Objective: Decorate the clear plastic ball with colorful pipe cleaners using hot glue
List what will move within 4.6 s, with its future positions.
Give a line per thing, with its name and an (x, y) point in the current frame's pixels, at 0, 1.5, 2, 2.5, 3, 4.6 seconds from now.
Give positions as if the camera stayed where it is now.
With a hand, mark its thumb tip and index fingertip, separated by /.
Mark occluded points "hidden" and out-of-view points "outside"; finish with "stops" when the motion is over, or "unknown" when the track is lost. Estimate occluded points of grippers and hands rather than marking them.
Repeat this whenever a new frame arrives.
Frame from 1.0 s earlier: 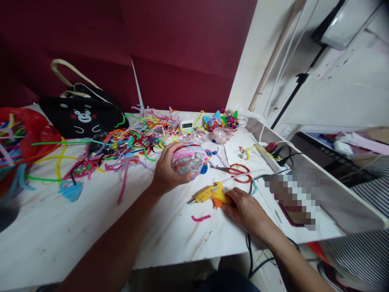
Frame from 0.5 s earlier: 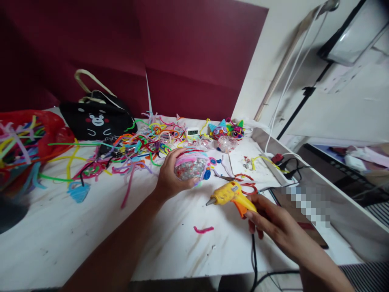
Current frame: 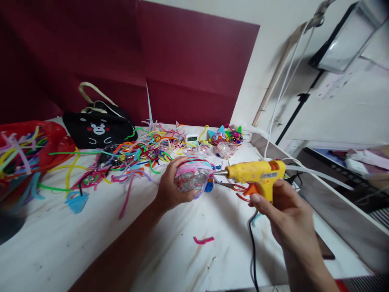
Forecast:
yellow hot glue gun: (258, 174) (240, 204) (240, 201) (238, 204) (240, 200) (240, 199)
right hand: (250, 195)/(259, 183) (233, 206)/(229, 203) (235, 203)/(234, 199) (232, 207)/(231, 199) (236, 202)/(236, 198) (235, 204)/(238, 196)

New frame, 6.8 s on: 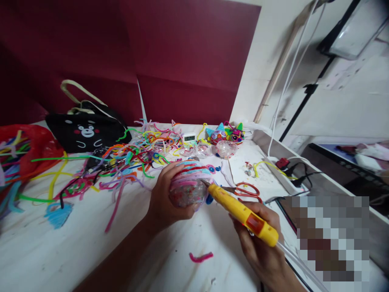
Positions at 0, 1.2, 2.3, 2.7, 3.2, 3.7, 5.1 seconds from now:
clear plastic ball wrapped with pipe cleaners: (190, 186) (182, 178) (187, 181) (191, 187) (193, 189) (193, 189) (181, 209)
yellow hot glue gun: (243, 215) (252, 196) (222, 218) stops
short magenta pipe cleaner piece: (201, 258) (201, 258) (201, 252) (213, 195) (202, 192) (204, 194) (190, 208)
left hand: (194, 200)/(184, 167) (190, 193)/(175, 162) (195, 196)/(180, 164) (195, 200)/(184, 168) (198, 205)/(190, 172) (196, 204)/(190, 171) (187, 224)/(185, 189)
right hand: (235, 220)/(239, 210) (239, 213)/(244, 209) (207, 251)/(204, 253) (219, 196)/(214, 195) (208, 192)/(204, 195) (213, 195)/(207, 197) (196, 207)/(194, 211)

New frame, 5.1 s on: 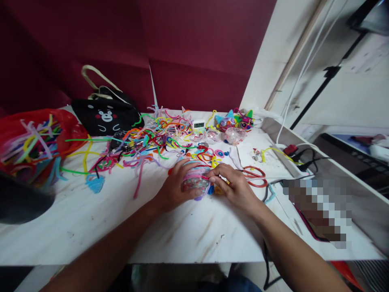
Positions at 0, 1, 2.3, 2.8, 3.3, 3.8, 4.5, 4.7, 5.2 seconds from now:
left hand: (201, 192)/(198, 166) (198, 180)/(199, 168) (197, 177)/(197, 168) stops

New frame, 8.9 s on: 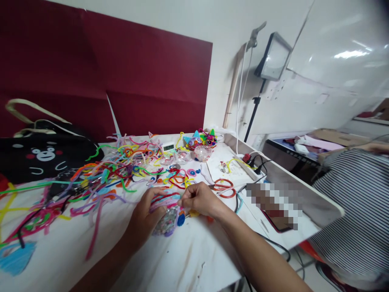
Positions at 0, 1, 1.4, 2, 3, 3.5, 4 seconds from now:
yellow hot glue gun: (198, 215) (198, 215) (198, 215) (198, 215) (198, 215) (198, 215) (207, 209)
right hand: (175, 207)/(184, 206) (174, 207)/(185, 206) (175, 207)/(185, 207) (177, 206)/(185, 207) (184, 203)/(181, 205) (194, 206)/(195, 211) (218, 218)/(221, 217)

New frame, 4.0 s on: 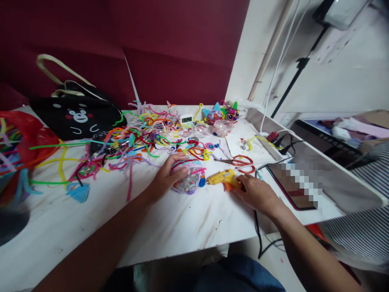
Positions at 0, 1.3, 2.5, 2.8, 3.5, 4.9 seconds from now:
yellow hot glue gun: (224, 178) (232, 175) (225, 175) (223, 175) (220, 180) (224, 181)
right hand: (234, 187)/(237, 187) (227, 189)/(234, 180) (224, 188)/(227, 179) (221, 189)/(225, 179) (224, 194)/(222, 183) (226, 194)/(224, 184)

